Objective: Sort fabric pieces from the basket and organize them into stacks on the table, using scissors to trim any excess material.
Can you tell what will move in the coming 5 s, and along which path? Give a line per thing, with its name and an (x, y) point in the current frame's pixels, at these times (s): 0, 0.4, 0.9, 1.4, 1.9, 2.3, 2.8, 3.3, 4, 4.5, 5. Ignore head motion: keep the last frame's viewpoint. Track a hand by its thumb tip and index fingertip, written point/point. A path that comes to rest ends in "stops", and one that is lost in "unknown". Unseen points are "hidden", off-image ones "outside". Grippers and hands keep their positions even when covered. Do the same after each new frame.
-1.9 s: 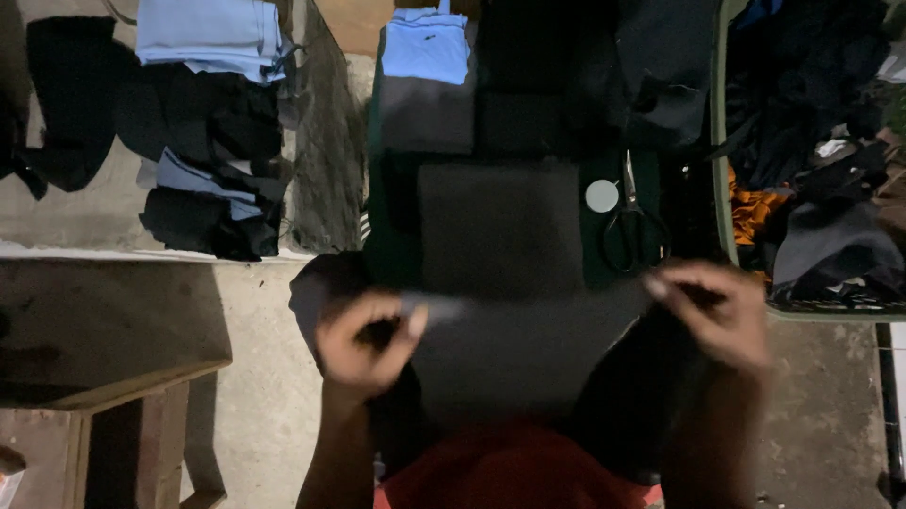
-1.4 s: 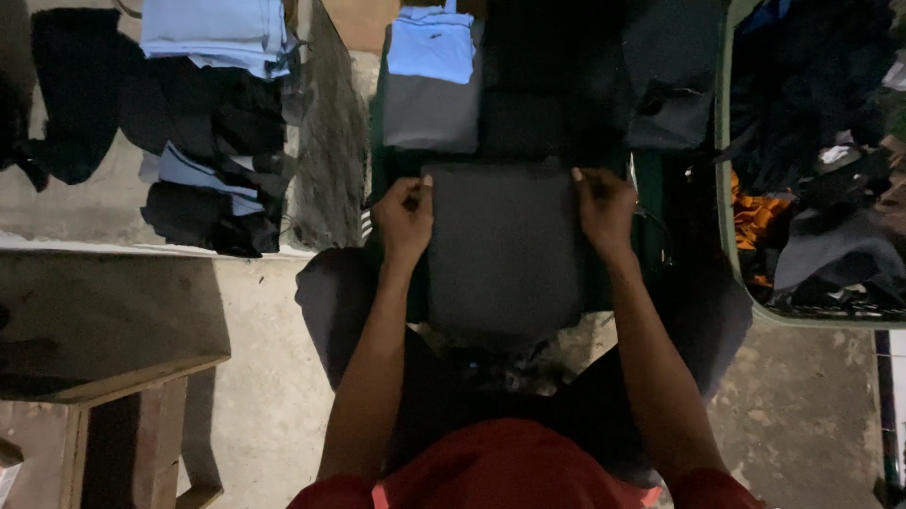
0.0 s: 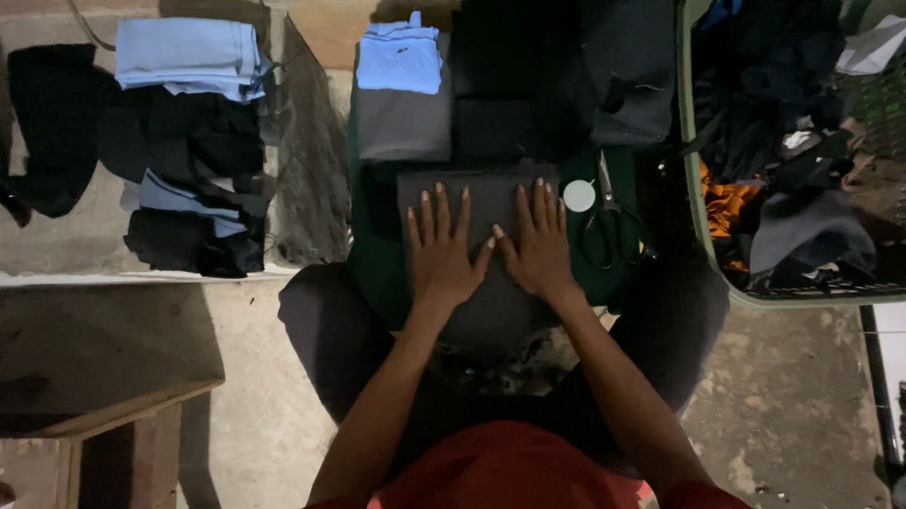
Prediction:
dark gray fabric panel: (810, 238) (810, 238) (820, 224) (855, 221) (802, 303) (707, 296) (504, 284) (487, 298) (476, 285) (477, 285) (485, 287)
black-handled scissors: (609, 206) (609, 206) (609, 206) (609, 206) (609, 206) (609, 206) (609, 206) (609, 206) (609, 206) (610, 209) (623, 258)
left hand: (494, 240)/(465, 194) (503, 216)/(456, 173) (506, 203)/(449, 163) (550, 210)/(506, 160) (638, 267)/(640, 252) (533, 245)/(546, 227) (445, 252)/(451, 236) (423, 291)/(416, 263) (564, 279)/(557, 238) (547, 275)/(541, 259) (556, 278)/(545, 239)
right hand: (493, 231)/(518, 190) (533, 243)/(544, 219) (735, 227)/(781, 224) outside outside (875, 268)/(861, 255) (611, 299)/(619, 290) (567, 311)/(571, 308) (553, 301)/(550, 296) (595, 245)/(627, 219) (607, 264)/(615, 264)

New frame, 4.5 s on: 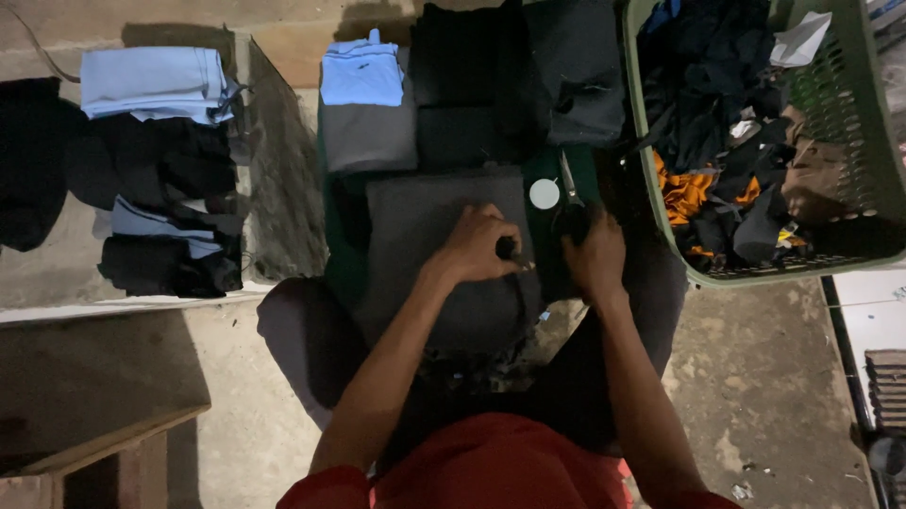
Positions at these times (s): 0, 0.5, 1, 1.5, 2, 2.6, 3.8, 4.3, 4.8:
black-handled scissors: (573, 202) (589, 247) (589, 298) (568, 307) (541, 300) (543, 301) (533, 292) stops
left hand: (518, 269)/(512, 254) (524, 270)/(513, 235) (525, 253)/(527, 250) (512, 263)/(524, 239) (500, 269)/(514, 215) (497, 271)/(504, 199) (497, 271)/(507, 199) (499, 270)/(508, 201) (495, 272)/(502, 205)
right hand: (563, 237)/(590, 210) (575, 254)/(583, 254) (589, 324)/(586, 313) (565, 324)/(562, 322) (539, 316)/(537, 319) (545, 318)/(538, 324) (536, 312)/(537, 313) (537, 315)/(539, 319) (544, 322)/(541, 313)

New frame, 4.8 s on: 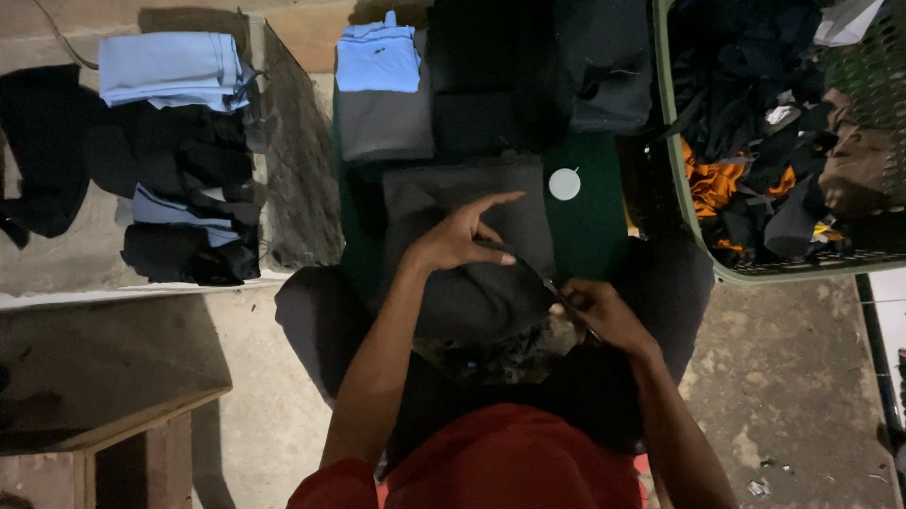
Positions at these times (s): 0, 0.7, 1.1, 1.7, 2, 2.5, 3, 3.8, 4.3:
dark gray fabric panel: (467, 279) (468, 282) (462, 284) (469, 305) (461, 325) (443, 298) (455, 239) (477, 279) (449, 287)
black-handled scissors: (553, 290) (586, 278) (597, 201) stops
left hand: (510, 267)/(518, 197) (499, 276)/(512, 214) (489, 300)/(498, 250) (479, 303)/(478, 250) (462, 311)/(464, 251) (376, 255)/(350, 200) (306, 252)/(275, 219) (484, 253)/(492, 240) (376, 309)/(361, 279)
right hand: (559, 317)/(556, 308) (573, 264)/(583, 291) (578, 218)/(606, 233) (510, 275)/(505, 264) (551, 368)/(536, 347) (522, 304)/(513, 291) (615, 219)/(606, 203) (528, 292)/(499, 229) (558, 236)/(555, 248)

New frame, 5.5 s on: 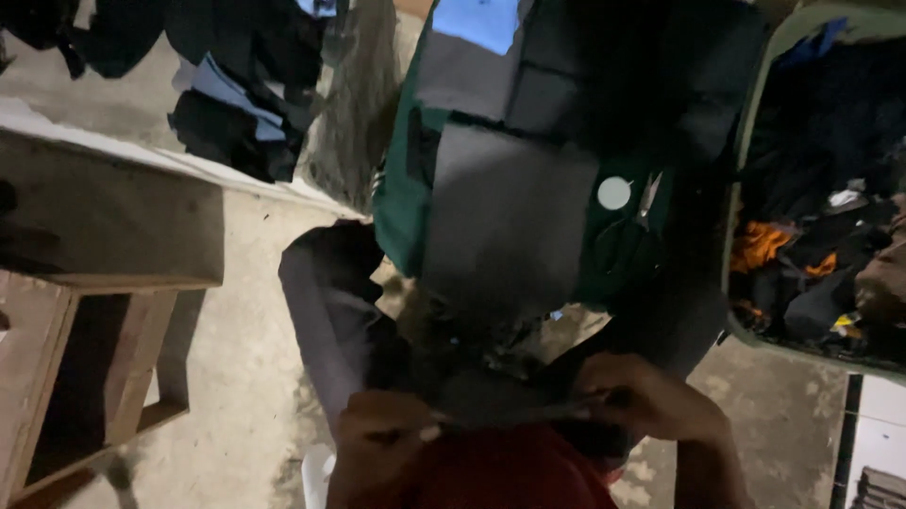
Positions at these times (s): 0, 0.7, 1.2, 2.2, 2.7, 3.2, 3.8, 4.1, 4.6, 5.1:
dark gray fabric panel: (503, 399) (514, 307) (528, 263) (505, 408) (497, 373) (505, 315) (504, 220) (503, 261) (493, 332) (501, 233)
left hand: (434, 423)/(433, 426) (411, 285)/(412, 268) (414, 199)/(373, 238) (352, 352)/(351, 340) (357, 382)/(365, 375) (398, 226)/(402, 233) (437, 121)/(434, 134) (414, 201)/(413, 215) (392, 251)/(386, 264) (439, 133)/(438, 144)
right hand: (579, 410)/(573, 408) (638, 315)/(645, 299) (706, 243)/(706, 247) (693, 423)/(696, 403) (659, 441)/(667, 422) (652, 263)/(651, 256) (596, 150)/(596, 156) (619, 260)/(622, 259) (638, 289)/(632, 285) (587, 163)/(592, 170)

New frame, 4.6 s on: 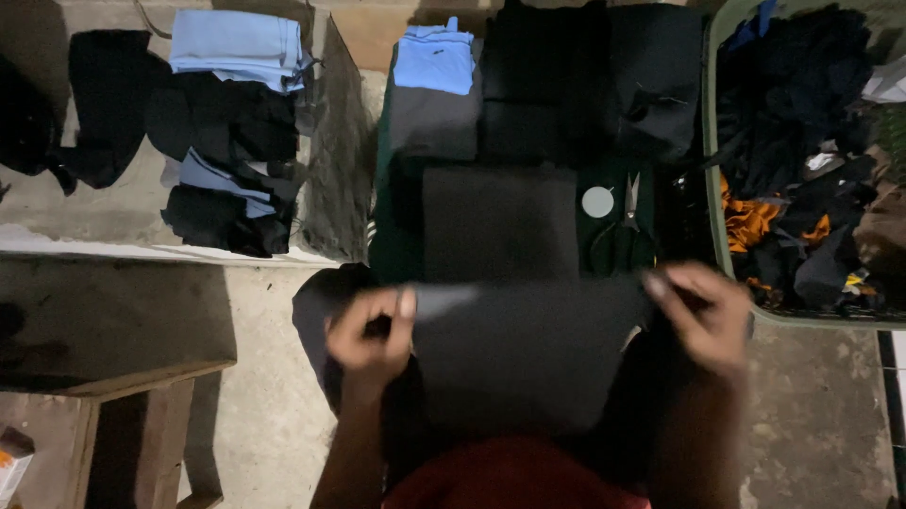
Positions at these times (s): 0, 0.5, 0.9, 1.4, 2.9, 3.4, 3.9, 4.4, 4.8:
dark gray fabric panel: (521, 356) (506, 256) (506, 253) (507, 256) (507, 258) (498, 246) stops
small gray fabric scrap: (821, 273) (821, 273) (821, 273) (821, 273) (821, 273) (821, 273) (821, 273) (833, 257) (881, 262)
left hand: (408, 297)/(405, 311) (428, 175)/(430, 184) (429, 174)/(429, 176) (438, 181)/(416, 171) (500, 220)/(488, 179) (517, 266)/(498, 219) (524, 259)/(497, 218) stops
right hand: (653, 286)/(647, 283) (574, 174)/(580, 179) (582, 170)/(583, 175) (574, 184)/(590, 172) (509, 216)/(533, 179) (514, 247)/(532, 207) (748, 261)/(781, 252) (803, 275)/(810, 283) outside/(899, 270)

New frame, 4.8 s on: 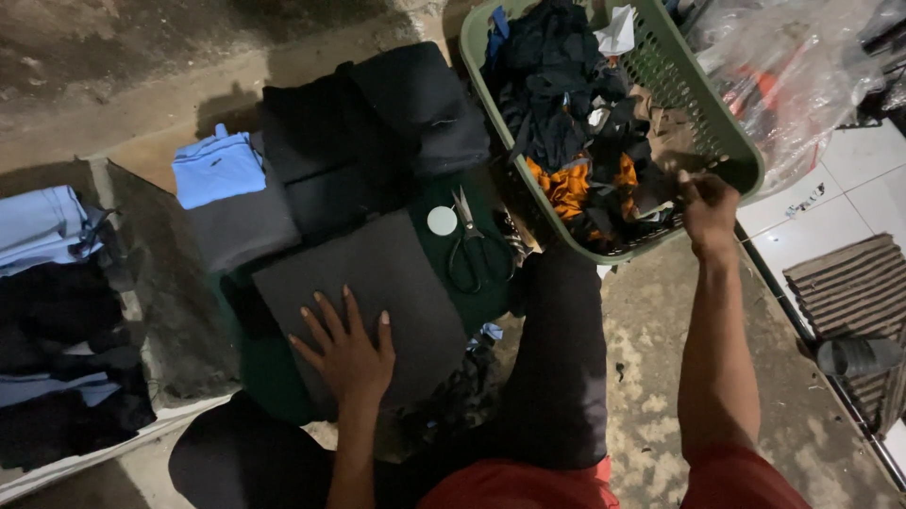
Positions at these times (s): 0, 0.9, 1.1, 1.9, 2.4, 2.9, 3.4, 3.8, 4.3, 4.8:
small gray fabric scrap: (660, 187) (444, 321) (402, 351) (402, 382) hidden hidden hidden hidden hidden hidden
narrow dark fabric scrap: hidden (578, 233) (578, 233) (578, 233) (602, 197) (573, 194) (643, 169) (676, 176) hidden hidden
crumpled black fabric scrap: hidden hidden hidden hidden hidden hidden (654, 131) (654, 131) (604, 159) (635, 132)
left hand: (385, 318)/(345, 292) (425, 323)/(425, 297) (398, 331)/(386, 303) (401, 386)/(414, 370) (446, 403)/(455, 397) (470, 407)/(470, 376) (496, 378)/(490, 354) (536, 366)/(536, 341) (557, 367)/(553, 370) (548, 315)/(544, 317)
right hand: (680, 172)/(677, 186) (510, 295)/(503, 300) (468, 331)/(451, 312) (456, 324)/(454, 317) (583, 212)/(587, 208) (565, 211)/(556, 195) (630, 204)/(624, 206) (641, 198)/(651, 181) (576, 193)/(591, 189) (625, 140)/(639, 134)

